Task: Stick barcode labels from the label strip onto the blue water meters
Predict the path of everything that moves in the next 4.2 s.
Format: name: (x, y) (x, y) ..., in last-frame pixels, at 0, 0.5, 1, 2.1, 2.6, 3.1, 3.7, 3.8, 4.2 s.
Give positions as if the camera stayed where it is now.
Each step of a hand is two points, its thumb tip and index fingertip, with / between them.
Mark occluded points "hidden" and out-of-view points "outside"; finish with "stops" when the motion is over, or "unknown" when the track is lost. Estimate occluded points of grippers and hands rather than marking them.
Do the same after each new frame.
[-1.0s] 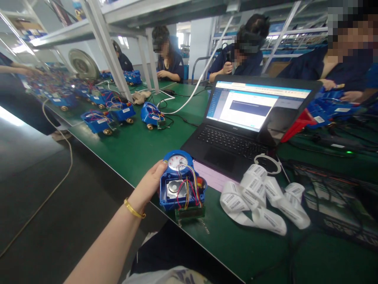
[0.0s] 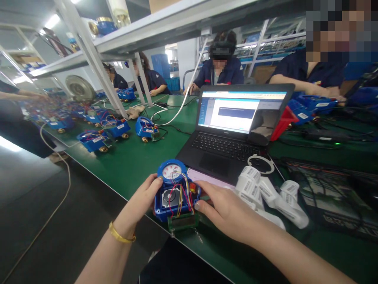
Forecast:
blue water meter with wired green display board: (175, 194) (176, 199) (177, 197) (177, 201) (178, 201) (177, 201) (180, 202) (182, 201) (179, 195)
left hand: (163, 177)/(163, 177) (163, 179)/(162, 176) (163, 180)/(162, 177) (161, 182)/(162, 177) (161, 181)/(162, 177) (161, 181)/(163, 178) (163, 202)/(173, 177) (168, 217)/(196, 202) (178, 216)/(199, 207)
right hand: (199, 203)/(191, 191) (200, 205)/(194, 196) (201, 205)/(202, 202) (202, 218)/(208, 227) (203, 220)/(210, 229) (203, 219)/(209, 226) (202, 219)/(209, 224) (202, 219)/(209, 223) (204, 210)/(205, 214)

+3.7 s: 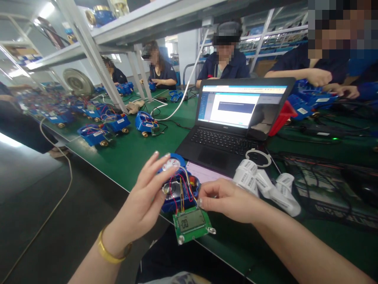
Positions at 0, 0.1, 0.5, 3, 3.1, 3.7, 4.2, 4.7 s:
blue water meter with wired green display board: (179, 189) (180, 187) (176, 182) (162, 155) stops
white barcode label strip: (266, 185) (266, 185) hidden (248, 187) (252, 186) (260, 186) (249, 187) (250, 189)
left hand: (163, 190)/(172, 167) (167, 204)/(194, 190) (177, 202)/(196, 195) unknown
right hand: (199, 206)/(206, 211) (199, 205)/(206, 210) (201, 197)/(202, 202) (269, 168)/(265, 160) (276, 166)/(275, 159) (288, 170)/(276, 161) (269, 176)/(269, 168) (273, 184)/(268, 170)

